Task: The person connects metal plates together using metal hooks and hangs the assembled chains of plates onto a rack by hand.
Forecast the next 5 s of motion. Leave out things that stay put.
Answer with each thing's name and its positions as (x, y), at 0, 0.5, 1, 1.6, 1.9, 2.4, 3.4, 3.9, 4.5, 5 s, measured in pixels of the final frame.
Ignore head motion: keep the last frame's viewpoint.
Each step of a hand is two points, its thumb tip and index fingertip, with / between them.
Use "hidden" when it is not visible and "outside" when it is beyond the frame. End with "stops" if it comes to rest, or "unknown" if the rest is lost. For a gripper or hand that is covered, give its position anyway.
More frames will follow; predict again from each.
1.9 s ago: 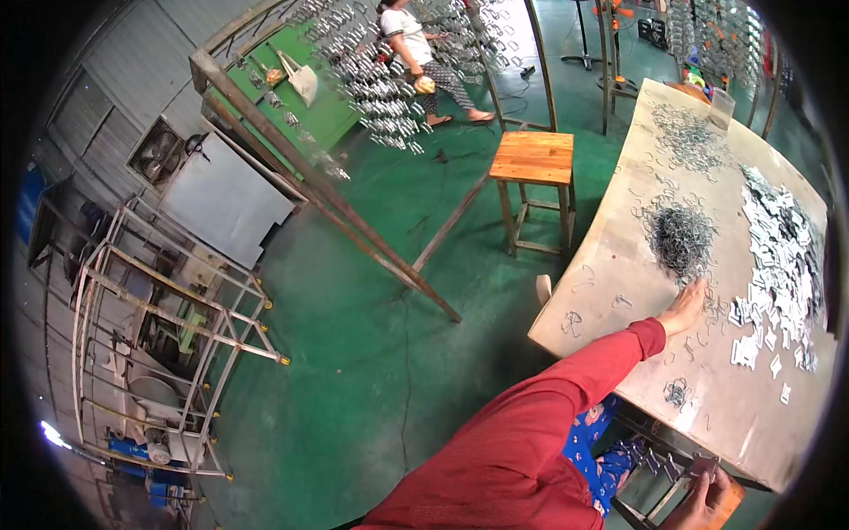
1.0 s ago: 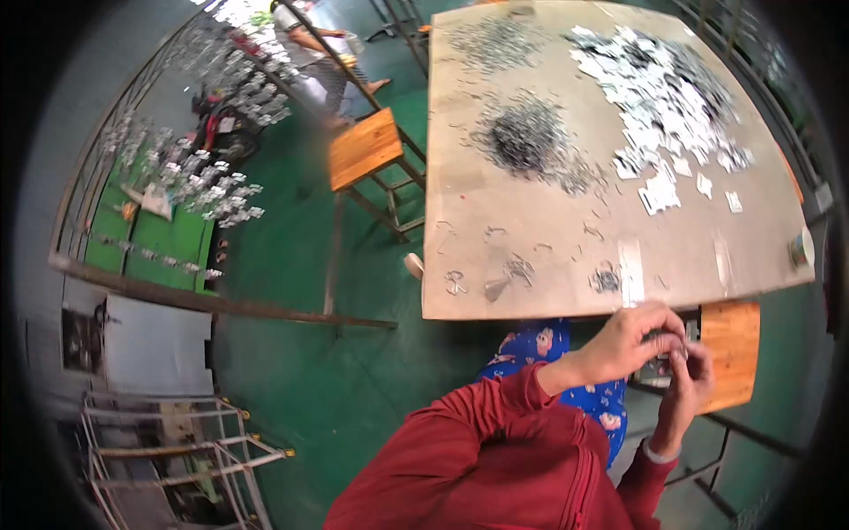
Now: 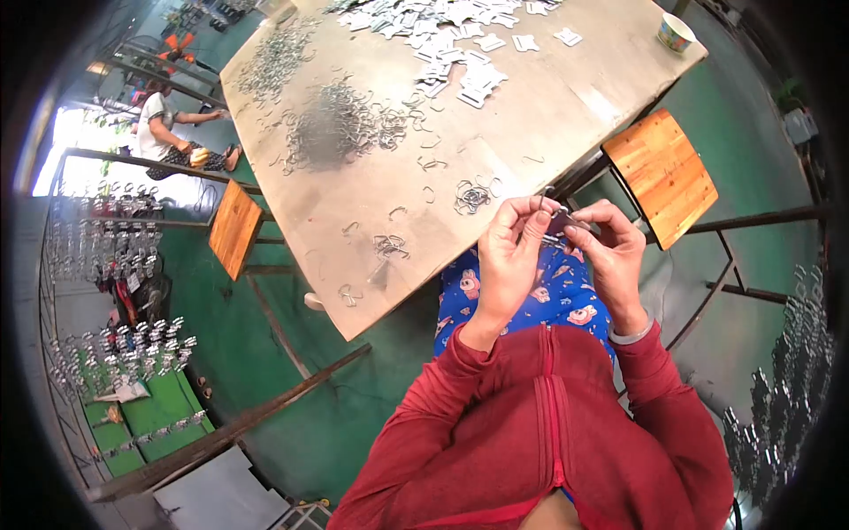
chain of linked metal plates: (557, 228) (567, 235) (562, 228) (548, 244) (548, 235) (548, 223) (515, 235) (539, 237) (538, 219) (543, 235)
flat metal plate: hidden hidden hidden (494, 85) (525, 147) (529, 179) (519, 207) (544, 207) (551, 199) (547, 211)
small wire hook: (549, 196) (564, 220) (561, 214) (551, 232) (548, 233) (545, 212) hidden hidden hidden hidden
small wire hook: hidden hidden hidden hidden hidden hidden hidden hidden (381, 141) (533, 168)
left hand: (546, 213)/(547, 205) (553, 216)/(553, 209) (555, 233)/(553, 228) (547, 242)/(540, 237) (536, 236)/(537, 232) (541, 223)/(540, 218) (510, 240)/(495, 214) (429, 185)/(429, 171) (384, 144)/(383, 138) (528, 197)/(532, 187)
right hand: (570, 231)/(575, 219) (574, 231)/(574, 224) (527, 100)/(518, 98) (502, 83)/(493, 71) (533, 138)/(525, 125) (545, 177)/(543, 160) (542, 215)/(545, 197) (565, 215)/(568, 197) (571, 202)/(573, 186) (566, 217)/(569, 199)

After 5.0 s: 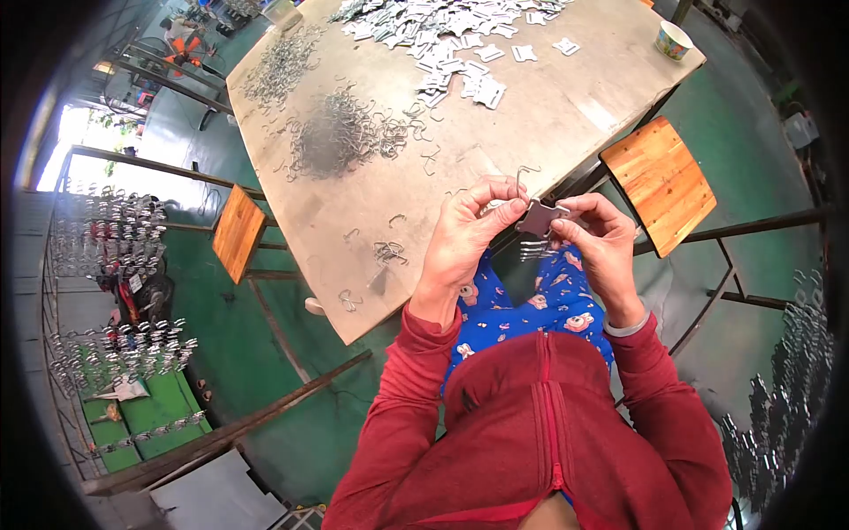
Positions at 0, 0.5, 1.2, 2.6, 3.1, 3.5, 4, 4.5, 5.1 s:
chain of linked metal plates: (535, 241) (540, 227) (529, 219) (497, 252) (511, 253) (517, 260) (542, 250) (651, 229) (682, 234)
flat metal plate: (539, 219) (553, 209) hidden hidden hidden hidden hidden hidden hidden
flat metal plate: (490, 94) (490, 94) (480, 86) (511, 207) (526, 217) (548, 220) (551, 227) (685, 228) hidden
small wire hook: (524, 176) (529, 178) (525, 203) hidden hidden hidden hidden hidden hidden
small wire hook: hidden hidden hidden hidden (446, 159) (479, 176) (533, 207) hidden hidden
left hand: (519, 205)/(523, 195) (534, 198)/(537, 193) (519, 216)/(520, 208) (420, 166)/(414, 164) (438, 165)/(438, 165) (515, 222)/(519, 211) (528, 208)/(534, 200) (677, 223)/(677, 178) unknown
right hand: (557, 224)/(560, 206) (582, 201)/(574, 188) (487, 102)/(491, 88) (538, 213)/(536, 194) (547, 216)/(545, 199) (550, 230)/(550, 217) (562, 233)/(563, 216) (682, 212)/(694, 208) (776, 153)/(774, 139)

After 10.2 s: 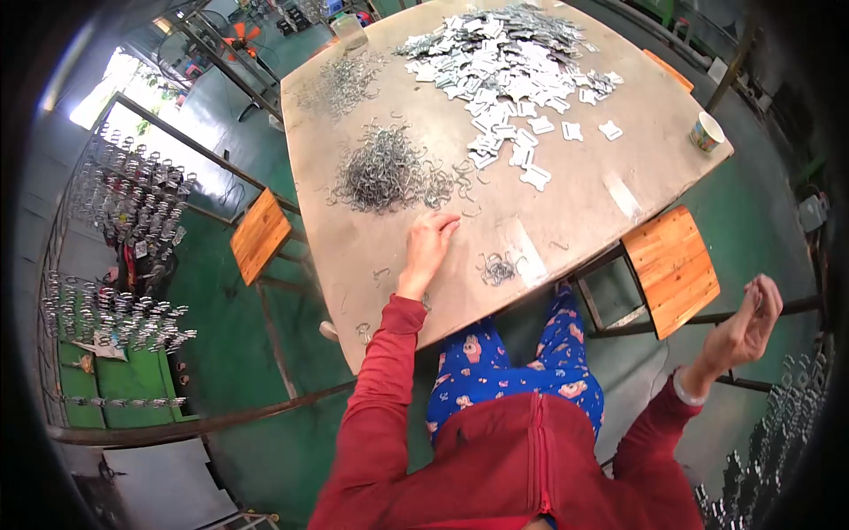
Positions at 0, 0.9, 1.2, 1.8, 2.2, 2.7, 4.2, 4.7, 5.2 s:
flat metal plate: (536, 178) (538, 181) (547, 211) (529, 293) (531, 279) (524, 270) (557, 279) (563, 288) (559, 305)
flat metal plate: hidden (521, 158) (521, 158) (521, 158) (521, 158) (521, 158) (554, 253) (586, 259) (573, 293)
small wire hook: (464, 216) (502, 243) (511, 251) (524, 267) (522, 265) (519, 259) hidden hidden hidden
left hand: (456, 227)/(456, 221) (499, 252)/(502, 247) (507, 262)/(516, 255) (522, 276)/(528, 270) (515, 273)/(522, 267) (513, 267)/(518, 260) (549, 286)/(544, 277) (458, 186)/(454, 188) (487, 216)/(490, 213)
right hand: (752, 289)/(758, 276) (543, 180)/(542, 171) (552, 204)/(546, 188) (538, 285)/(534, 275) (546, 282)/(541, 273) (545, 193)/(540, 174) (562, 258)/(557, 228) (587, 264)/(590, 242) (584, 289)/(582, 277)

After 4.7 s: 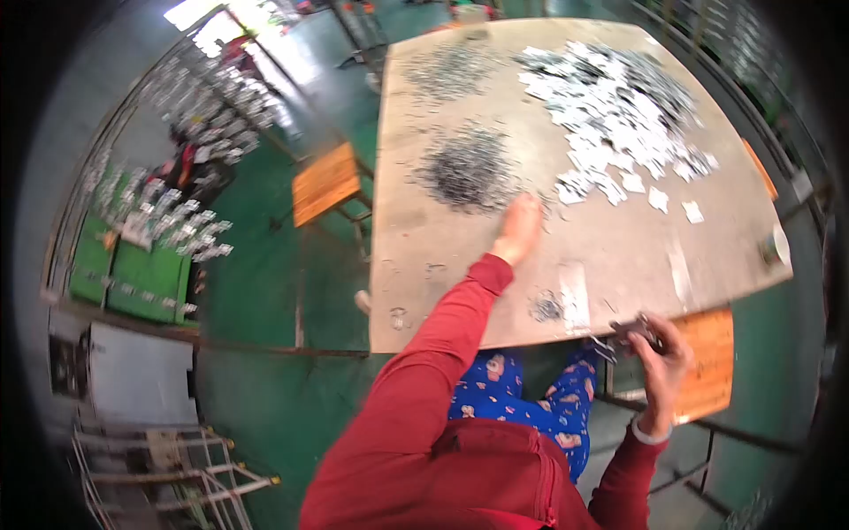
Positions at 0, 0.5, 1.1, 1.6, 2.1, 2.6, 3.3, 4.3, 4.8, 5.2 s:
flat metal plate: (604, 350) (593, 364) (580, 381) hidden hidden hidden hidden (578, 358) (573, 369) (567, 371)
flat metal plate: (634, 331) (611, 359) (597, 370) (602, 366) hidden hidden hidden (583, 356) hidden hidden
flat metal plate: hidden hidden hidden (645, 196) (636, 181) (629, 274) (612, 352) (604, 344) (594, 357) (593, 366)
small wire hook: hidden (566, 253) (603, 345) (606, 359) (607, 377) (596, 362) (603, 363) hidden hidden hidden
small wire hook: hidden hidden hidden hidden hidden hidden hidden hidden (568, 273) (593, 337)
left hand: (539, 212)/(534, 212) (560, 254)/(564, 252) (600, 354)/(601, 353) (597, 366)/(599, 361) (600, 382)/(601, 373) (588, 369)/(588, 363) (595, 370)/(595, 367) (544, 223)/(541, 220) (565, 271)/(566, 269) (588, 345)/(591, 340)
right hand: (633, 336)/(643, 317) (622, 358)/(624, 347) (603, 374)/(604, 362) (632, 337)/(625, 336) (615, 195)/(622, 168) (628, 278)/(629, 268) (621, 349)/(617, 329) (610, 352)/(613, 332) (601, 361)/(602, 344) (594, 367)/(596, 350)

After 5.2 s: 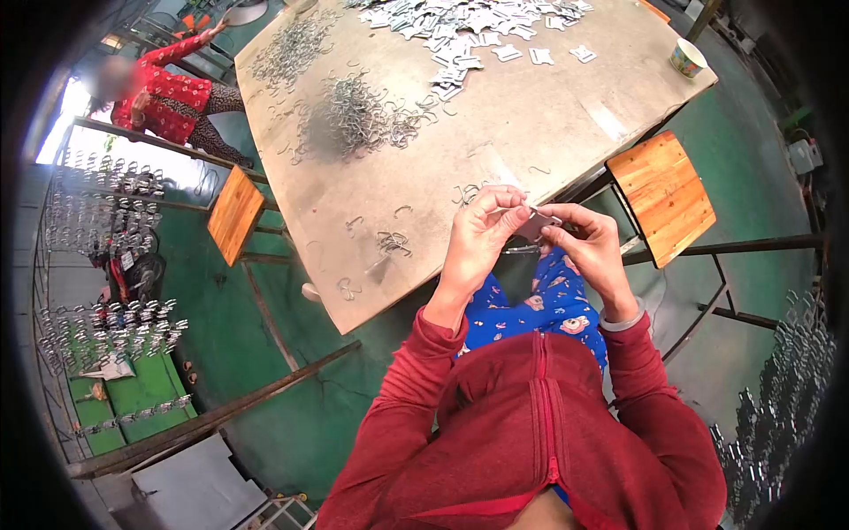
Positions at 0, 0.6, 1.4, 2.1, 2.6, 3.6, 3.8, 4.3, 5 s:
flat metal plate: (536, 224) (543, 197) hidden hidden hidden (522, 260) (524, 279) (541, 276) hidden
flat metal plate: hidden (457, 48) (481, 74) (534, 195) (525, 201) (536, 230) (534, 253) (553, 262) (561, 212)
small wire hook: (525, 200) (538, 200) (543, 223) (542, 222) hidden hidden hidden hidden hidden
small wire hook: hidden hidden hidden hidden hidden hidden (410, 114) (545, 214) (552, 215)
left hand: (524, 209)/(526, 205) (533, 209)/(531, 205) (539, 229)/(530, 221) (538, 233)/(534, 229) (537, 239)/(531, 232) (406, 111)/(405, 104) (412, 124)/(410, 123) (542, 224)/(547, 218) (546, 228)/(545, 221)
right hand: (547, 231)/(540, 213) (564, 206)/(556, 196) (486, 68)/(487, 58) (546, 188)/(544, 172) (550, 201)/(551, 187) (565, 219)/(569, 205) (568, 234)/(571, 221) (565, 248)/(566, 234) (583, 212)/(574, 201)

